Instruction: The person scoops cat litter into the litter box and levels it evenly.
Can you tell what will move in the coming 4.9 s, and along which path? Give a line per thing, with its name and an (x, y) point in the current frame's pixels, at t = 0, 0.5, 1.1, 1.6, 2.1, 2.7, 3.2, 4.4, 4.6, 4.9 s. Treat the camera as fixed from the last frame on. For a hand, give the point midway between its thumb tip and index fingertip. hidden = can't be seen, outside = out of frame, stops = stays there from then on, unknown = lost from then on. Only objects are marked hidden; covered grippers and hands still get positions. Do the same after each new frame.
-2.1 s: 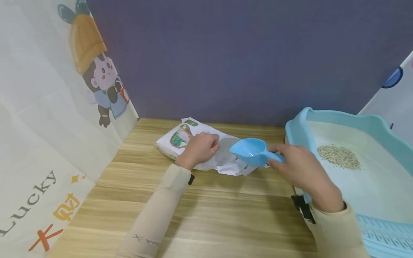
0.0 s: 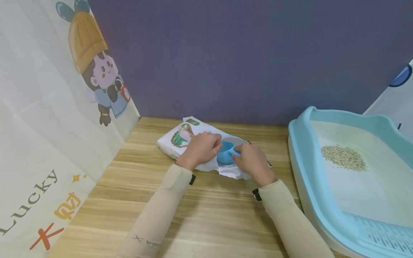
blue plastic scoop: (226, 153) (225, 150) (224, 150) (224, 149) (225, 149) (227, 150) (230, 148) (235, 149) stops
right hand: (235, 152) (234, 151) (232, 150) (233, 151) (235, 155) (242, 158) (246, 155) (259, 159) (261, 160) (265, 161)

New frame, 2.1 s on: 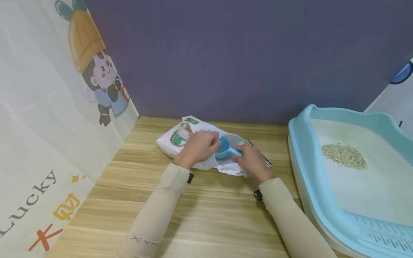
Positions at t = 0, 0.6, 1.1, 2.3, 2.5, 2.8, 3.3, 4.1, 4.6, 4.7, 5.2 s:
blue plastic scoop: (225, 148) (227, 149) (230, 147) (235, 148) (235, 148) (238, 148) (246, 147) (266, 112) (269, 111) (271, 110) (279, 112)
right hand: (235, 154) (241, 157) (246, 154) (258, 158) (261, 159) (264, 160) (273, 159) (287, 135) (290, 132) (292, 131) (302, 132)

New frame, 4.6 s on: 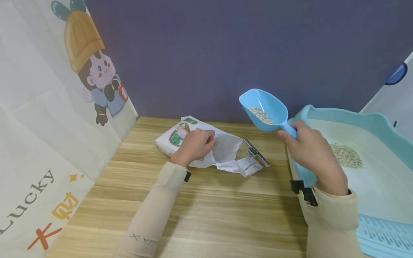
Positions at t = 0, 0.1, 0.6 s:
blue plastic scoop: (266, 111) (268, 110) (275, 112)
right hand: (287, 132) (288, 131) (298, 133)

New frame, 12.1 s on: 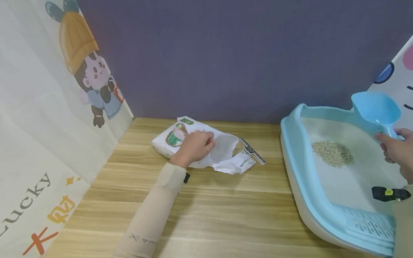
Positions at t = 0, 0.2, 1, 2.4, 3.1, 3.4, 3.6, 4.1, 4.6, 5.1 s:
blue plastic scoop: hidden hidden (235, 151) (222, 157) (219, 155) (218, 155) (218, 155) (217, 154) (218, 154) (220, 152)

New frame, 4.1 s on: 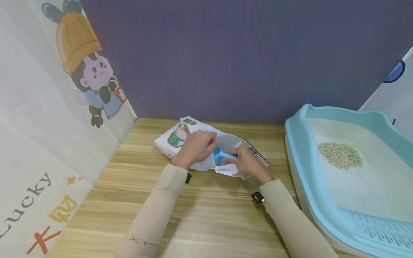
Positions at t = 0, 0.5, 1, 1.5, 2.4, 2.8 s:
right hand: (226, 158) (228, 161) (234, 160) (238, 163) stops

